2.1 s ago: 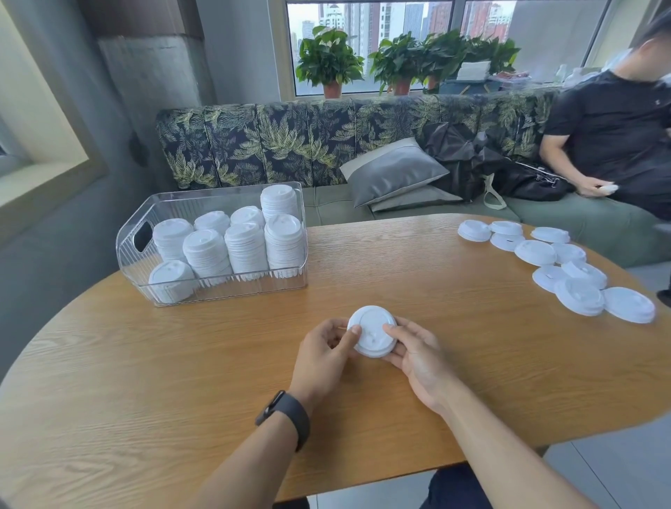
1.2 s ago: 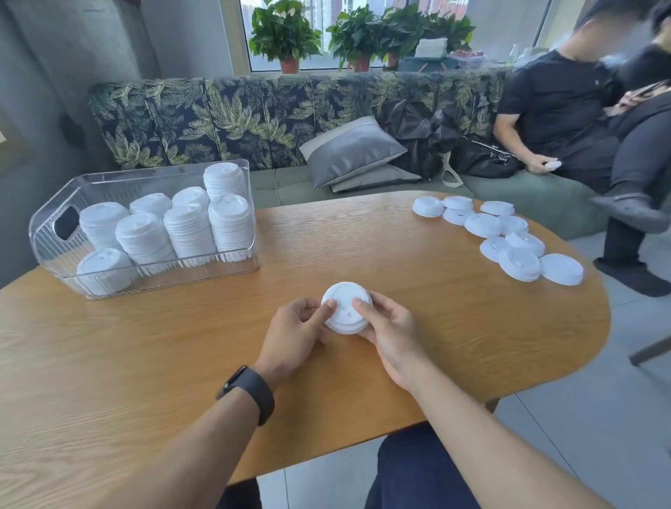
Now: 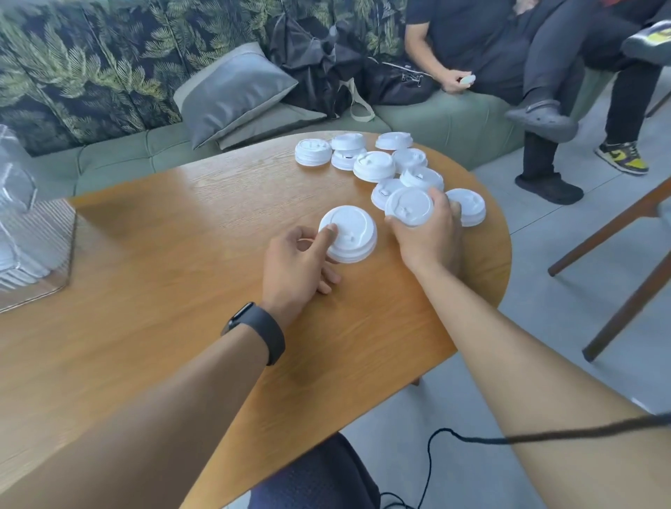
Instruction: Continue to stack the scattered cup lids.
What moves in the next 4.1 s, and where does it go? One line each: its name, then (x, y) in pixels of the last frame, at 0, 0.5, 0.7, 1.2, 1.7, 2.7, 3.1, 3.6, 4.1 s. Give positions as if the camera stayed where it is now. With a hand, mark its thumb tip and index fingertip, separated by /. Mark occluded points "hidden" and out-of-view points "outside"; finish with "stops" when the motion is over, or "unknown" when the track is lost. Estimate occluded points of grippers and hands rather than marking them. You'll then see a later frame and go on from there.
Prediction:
stack of white cup lids: (348, 233) (288, 249) (214, 272) (63, 332) (87, 340) (104, 337) (100, 340) (95, 337) (94, 340)
white cup lid: (409, 207) (333, 239) (265, 267) (122, 350) (144, 334) (110, 348) hidden hidden hidden
left hand: (334, 222)/(330, 239) (258, 250)/(274, 260) (178, 277)/(203, 288) (21, 346)/(56, 351) (42, 345)/(70, 353) (62, 348)/(79, 341) (59, 349)/(78, 343) (59, 346)/(75, 339) (56, 344)/(79, 339)
right hand: (389, 213)/(425, 189) (308, 261)/(340, 220) (236, 285)/(271, 245) (106, 308)/(115, 308) (150, 314)/(150, 302) (122, 329)/(138, 305) (112, 343)/(123, 312) (102, 353)/(121, 310) (102, 344)/(113, 311)

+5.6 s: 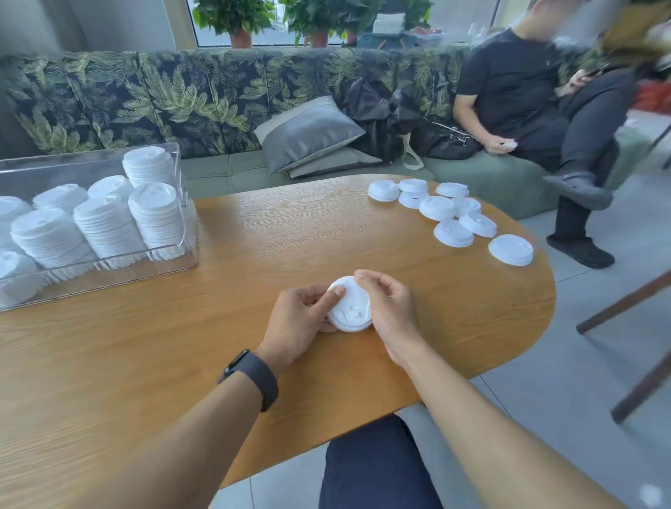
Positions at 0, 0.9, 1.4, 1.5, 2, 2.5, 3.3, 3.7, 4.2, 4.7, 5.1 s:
stack of white cup lids: (350, 303) (453, 263) (433, 263) (410, 261) (256, 274) (216, 286) (240, 294) (242, 295) (236, 300) (225, 297) (232, 305)
white cup lid: (511, 249) (510, 247) (487, 251) (463, 257) (326, 274) (265, 287) (251, 296) hidden hidden hidden hidden
left hand: (341, 286)/(346, 289) (442, 246)/(436, 264) (416, 249)/(421, 261) (393, 251)/(400, 262) (238, 274)/(244, 286) (192, 293)/(216, 302) (213, 295)/(224, 311) (217, 296)/(226, 306) (209, 292)/(226, 310) (194, 294)/(221, 296) (207, 294)/(228, 301)
right hand: (358, 274)/(355, 275) (496, 249)/(534, 245) (468, 257)/(509, 241) (444, 264)/(495, 238) (299, 290)/(342, 263) (258, 291)/(272, 282) (272, 305)/(256, 294) (251, 293)/(250, 290) (247, 298)/(241, 292) (256, 302)/(243, 297) (229, 310)/(236, 289)

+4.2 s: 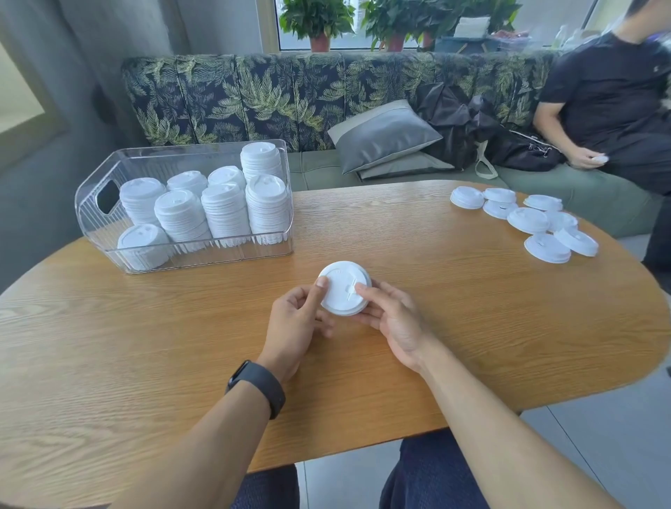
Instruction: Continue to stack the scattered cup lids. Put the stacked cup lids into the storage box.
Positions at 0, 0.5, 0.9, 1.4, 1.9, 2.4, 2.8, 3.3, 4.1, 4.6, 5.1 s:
stack of white cup lids: (344, 288) (334, 283) (341, 291) (333, 297) (252, 307) (171, 303) (170, 307) (119, 215) (141, 232) (143, 232) (135, 232)
left hand: (324, 277)/(331, 295) (309, 277)/(328, 282) (321, 279)/(334, 288) (312, 279)/(321, 294) (257, 314)/(244, 277) (188, 317)/(158, 273) (176, 327)/(158, 264) (140, 231)/(98, 189) (155, 231)/(122, 220) (147, 228)/(132, 223) (172, 257)/(177, 274)
right hand: (356, 287)/(347, 281) (361, 292)/(350, 286) (343, 296)/(345, 278) (347, 282)/(336, 287) (263, 287)/(255, 299) (169, 302)/(177, 290) (170, 294)/(162, 291) (191, 257)/(183, 267) (196, 259)/(186, 271) (198, 259)/(186, 273) (229, 279)/(220, 282)

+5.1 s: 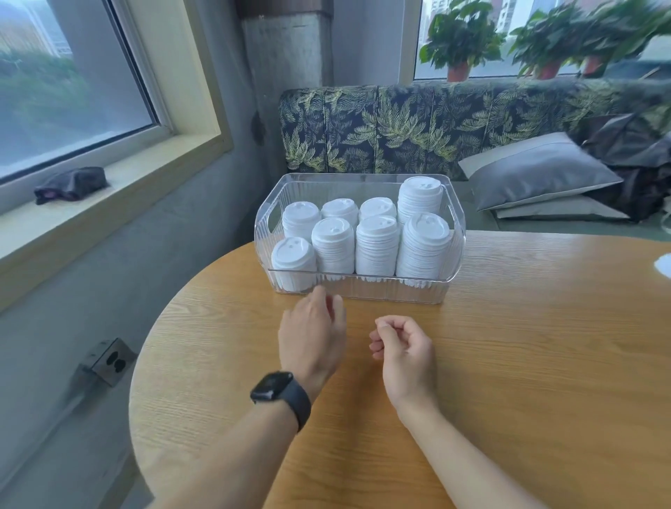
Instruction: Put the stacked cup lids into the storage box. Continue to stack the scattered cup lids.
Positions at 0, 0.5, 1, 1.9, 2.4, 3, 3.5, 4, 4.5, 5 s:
white cup lid: outside outside outside outside outside outside outside outside (664, 374) (626, 392)
white cup lid: outside outside outside outside outside outside outside outside outside (635, 401)
left hand: (335, 292)/(335, 310) (518, 369)/(515, 393) outside outside outside outside/(657, 373) (668, 366)/(650, 366) (662, 348)/(654, 351) (630, 368)/(635, 381) (590, 378)/(602, 381)
right hand: (383, 325)/(376, 327) (565, 362)/(560, 365) outside outside outside outside outside outside outside (640, 443)/(662, 380)

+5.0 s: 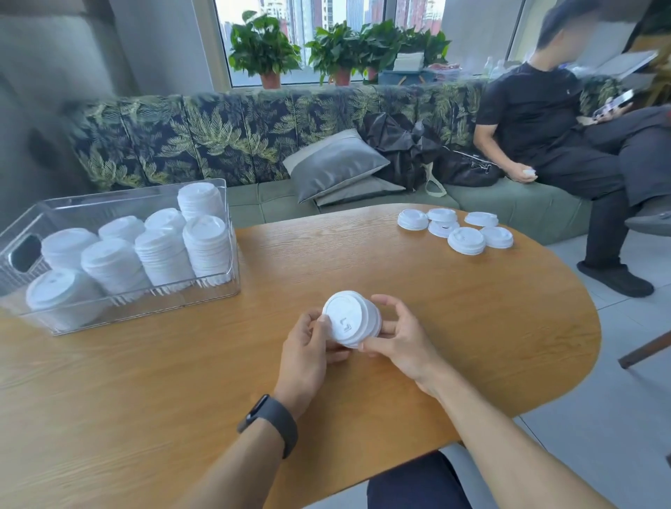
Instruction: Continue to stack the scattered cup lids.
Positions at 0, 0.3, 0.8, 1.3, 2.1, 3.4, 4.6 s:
white cup lid: (346, 317) (349, 319) (355, 319) (353, 322) (421, 282) (433, 266) (302, 332)
white cup lid: (497, 237) (497, 237) (497, 237) (497, 237) (497, 237) (508, 249) (332, 332)
left hand: (323, 316)/(334, 315) (327, 315)/(335, 315) (339, 317)/(337, 313) (334, 312)/(336, 322) (404, 275)/(398, 289) (414, 259)/(408, 272) (286, 324)/(299, 335)
right hand: (357, 349)/(369, 300) (367, 337)/(363, 299) (367, 317)/(366, 293) (369, 310)/(364, 304) (463, 278)/(467, 266) (499, 256)/(517, 248) (310, 360)/(345, 323)

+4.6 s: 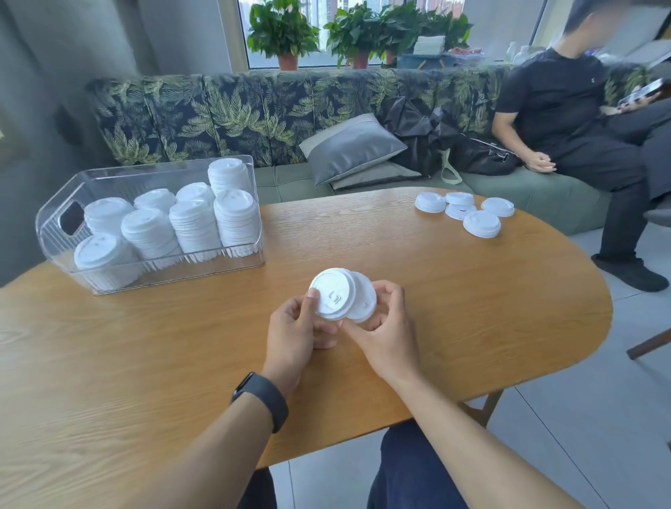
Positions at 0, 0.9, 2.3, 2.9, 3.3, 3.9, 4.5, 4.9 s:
white cup lid: (332, 293) (347, 303) (453, 224) (424, 246) (343, 281) (304, 301) (319, 309) (321, 312)
white cup lid: (481, 222) (481, 222) (484, 222) (469, 231) (394, 274) (346, 304) (340, 309) (330, 316)
left hand: (314, 289)/(324, 301) (330, 291)/(330, 302) (443, 214)/(437, 224) (412, 238)/(409, 246) (327, 274)/(326, 282) (285, 296)/(291, 303) (299, 299)/(306, 306) (300, 299)/(306, 308)
right hand: (336, 321)/(369, 289) (360, 299)/(362, 300) (472, 221)/(498, 217) (454, 242)/(484, 224) (384, 293)/(404, 262) (345, 321)/(356, 288) (348, 314)/(343, 290) (347, 308)/(334, 292)

